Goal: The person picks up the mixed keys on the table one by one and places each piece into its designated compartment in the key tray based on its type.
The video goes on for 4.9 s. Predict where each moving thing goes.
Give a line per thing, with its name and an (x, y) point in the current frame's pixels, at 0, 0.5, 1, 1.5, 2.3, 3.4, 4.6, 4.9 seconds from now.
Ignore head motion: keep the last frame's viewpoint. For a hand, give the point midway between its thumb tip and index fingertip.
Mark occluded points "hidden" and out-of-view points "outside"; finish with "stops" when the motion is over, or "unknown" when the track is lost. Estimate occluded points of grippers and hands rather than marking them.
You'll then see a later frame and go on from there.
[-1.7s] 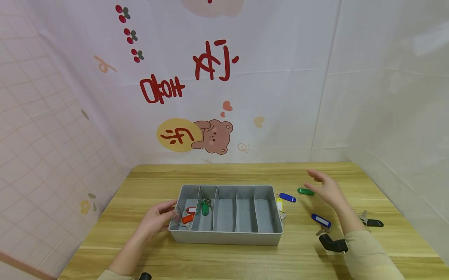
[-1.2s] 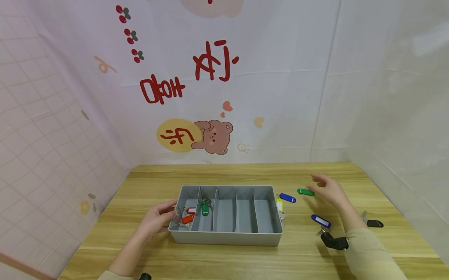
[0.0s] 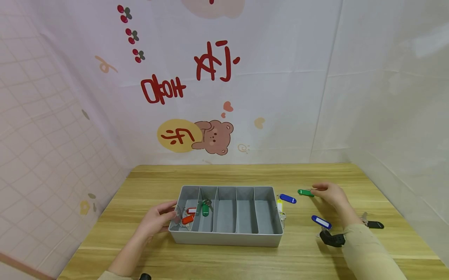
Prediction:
key with green tag: (306, 192) (306, 193) (310, 199) (311, 199) (311, 197) (306, 184) (294, 179) (289, 178)
right hand: (315, 190) (315, 191) (315, 192) (316, 191) (316, 188) (311, 177) (298, 171) (293, 170)

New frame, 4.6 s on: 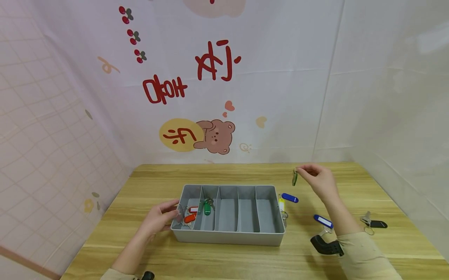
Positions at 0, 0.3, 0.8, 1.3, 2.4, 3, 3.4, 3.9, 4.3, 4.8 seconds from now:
key with green tag: (295, 178) (290, 177) (279, 176) (270, 176) (245, 181) (234, 186) (225, 190) (218, 195) (212, 200) (209, 207)
right hand: (300, 170) (294, 169) (282, 167) (273, 167) (247, 173) (234, 179) (225, 182) (215, 187) (210, 192) (205, 199)

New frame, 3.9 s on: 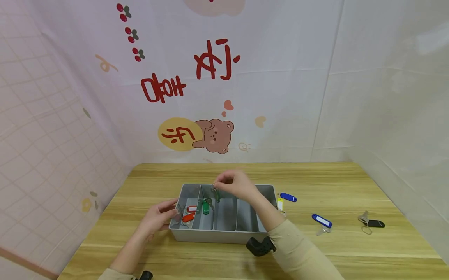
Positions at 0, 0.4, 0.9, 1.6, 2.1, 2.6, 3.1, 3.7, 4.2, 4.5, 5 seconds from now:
key with green tag: (217, 195) (211, 200) (207, 207) (205, 215) (205, 220) (207, 227) stops
right hand: (214, 187) (208, 192) (204, 199) (202, 208) (202, 213) (201, 206) (202, 203) (209, 201) (219, 198) (225, 195) (239, 190)

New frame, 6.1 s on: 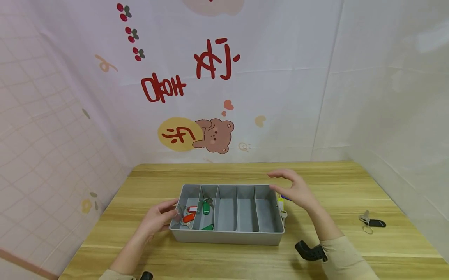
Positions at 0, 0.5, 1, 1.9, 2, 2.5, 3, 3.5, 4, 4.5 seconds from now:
right hand: (270, 183) (279, 182) (282, 181) (285, 185) (285, 186) (281, 189) (280, 193) (279, 194) (282, 190) (287, 184)

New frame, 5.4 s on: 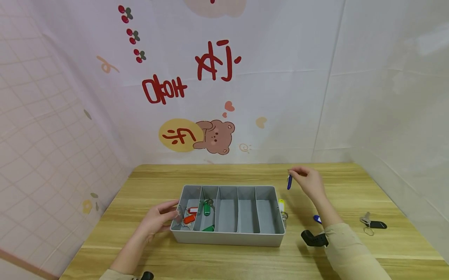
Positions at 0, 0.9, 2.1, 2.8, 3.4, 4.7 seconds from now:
key with blue tag: (290, 182) (283, 174) (254, 173) (239, 179) (230, 186) (229, 202)
right hand: (291, 172) (284, 163) (253, 161) (235, 168) (227, 176) (224, 193)

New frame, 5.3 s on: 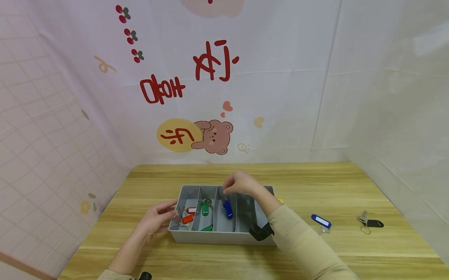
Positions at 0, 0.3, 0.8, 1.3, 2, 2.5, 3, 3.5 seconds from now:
right hand: (224, 193) (224, 189) (227, 188) (237, 186) (251, 188) (263, 191) (280, 193) (298, 198)

